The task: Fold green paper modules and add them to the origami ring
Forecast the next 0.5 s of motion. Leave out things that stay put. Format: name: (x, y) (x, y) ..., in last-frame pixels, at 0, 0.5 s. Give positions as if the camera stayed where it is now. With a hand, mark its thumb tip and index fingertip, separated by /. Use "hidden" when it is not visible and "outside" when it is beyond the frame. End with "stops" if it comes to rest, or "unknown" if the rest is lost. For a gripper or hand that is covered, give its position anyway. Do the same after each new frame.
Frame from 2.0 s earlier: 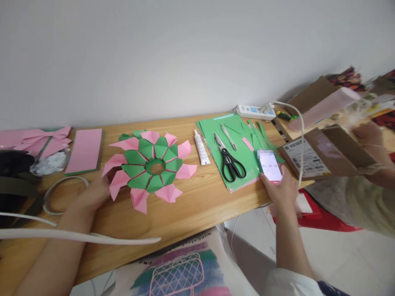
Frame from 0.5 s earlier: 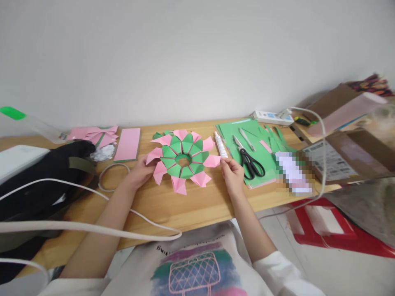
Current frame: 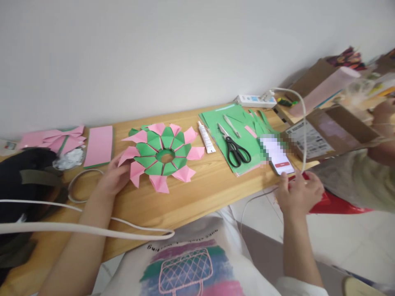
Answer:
right hand: (283, 173)/(290, 171) (273, 169)/(283, 166)

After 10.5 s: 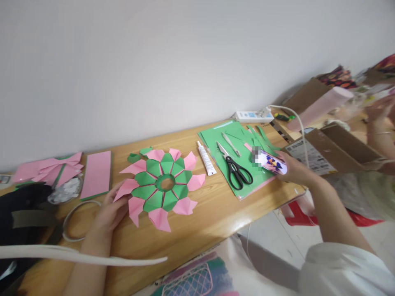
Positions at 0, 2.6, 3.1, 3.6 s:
left hand: (136, 197)/(133, 175) (112, 181)/(129, 186) (118, 175)/(113, 178) (117, 169)/(132, 176)
right hand: (275, 173)/(273, 151) (210, 159)/(196, 168) (208, 155)/(194, 165) (205, 156)/(192, 167)

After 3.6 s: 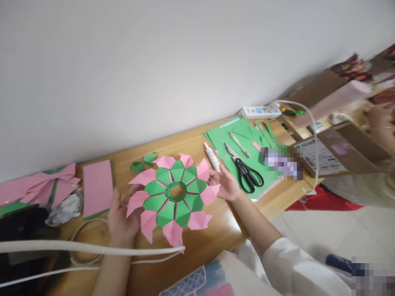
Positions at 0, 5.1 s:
left hand: (121, 185)/(138, 188) (140, 212)/(137, 195)
right hand: (216, 163)/(204, 175) (273, 170)/(280, 162)

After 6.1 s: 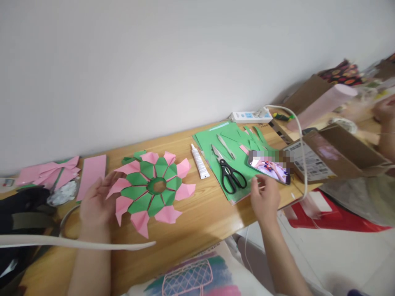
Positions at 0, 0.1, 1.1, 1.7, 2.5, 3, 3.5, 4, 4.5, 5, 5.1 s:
folded green paper module: (128, 160) (128, 160) (128, 160) (118, 161) (176, 257) (189, 224) (195, 194) (188, 201) (183, 202) (188, 203) (189, 203)
left hand: (111, 172)/(116, 170) (94, 172)/(108, 176) (95, 185)/(99, 181) (113, 165)/(113, 166) (171, 267)/(173, 272) (147, 236)/(147, 217) (152, 202)/(157, 194) (165, 206)/(171, 195) (170, 199)/(178, 197) (174, 205)/(179, 204) (173, 204)/(177, 205)
right hand: (253, 177)/(253, 177) (235, 180)/(233, 182) (208, 182)/(209, 183) (206, 182)/(208, 183) (160, 286)/(156, 249) (180, 229)/(182, 214) (190, 202)/(189, 185) (187, 209)/(188, 199) (186, 214)/(185, 208) (190, 208)/(190, 192) (191, 208)/(192, 189)

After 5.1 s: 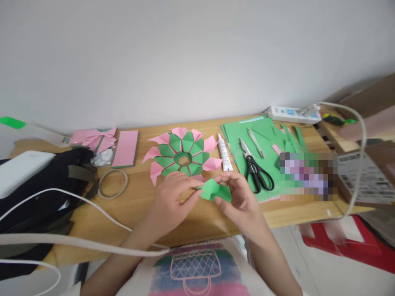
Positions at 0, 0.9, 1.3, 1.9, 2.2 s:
folded green paper module: (215, 191) (216, 192) (224, 189) (223, 178) (221, 175)
left hand: (199, 187)/(204, 189) (202, 188)/(206, 183) (209, 188)/(211, 180) (212, 188)/(208, 172) (213, 186)/(209, 167)
right hand: (216, 196)/(221, 177) (214, 190)/(215, 181) (218, 188)/(218, 197) (217, 180)/(218, 187) (215, 178)/(218, 186)

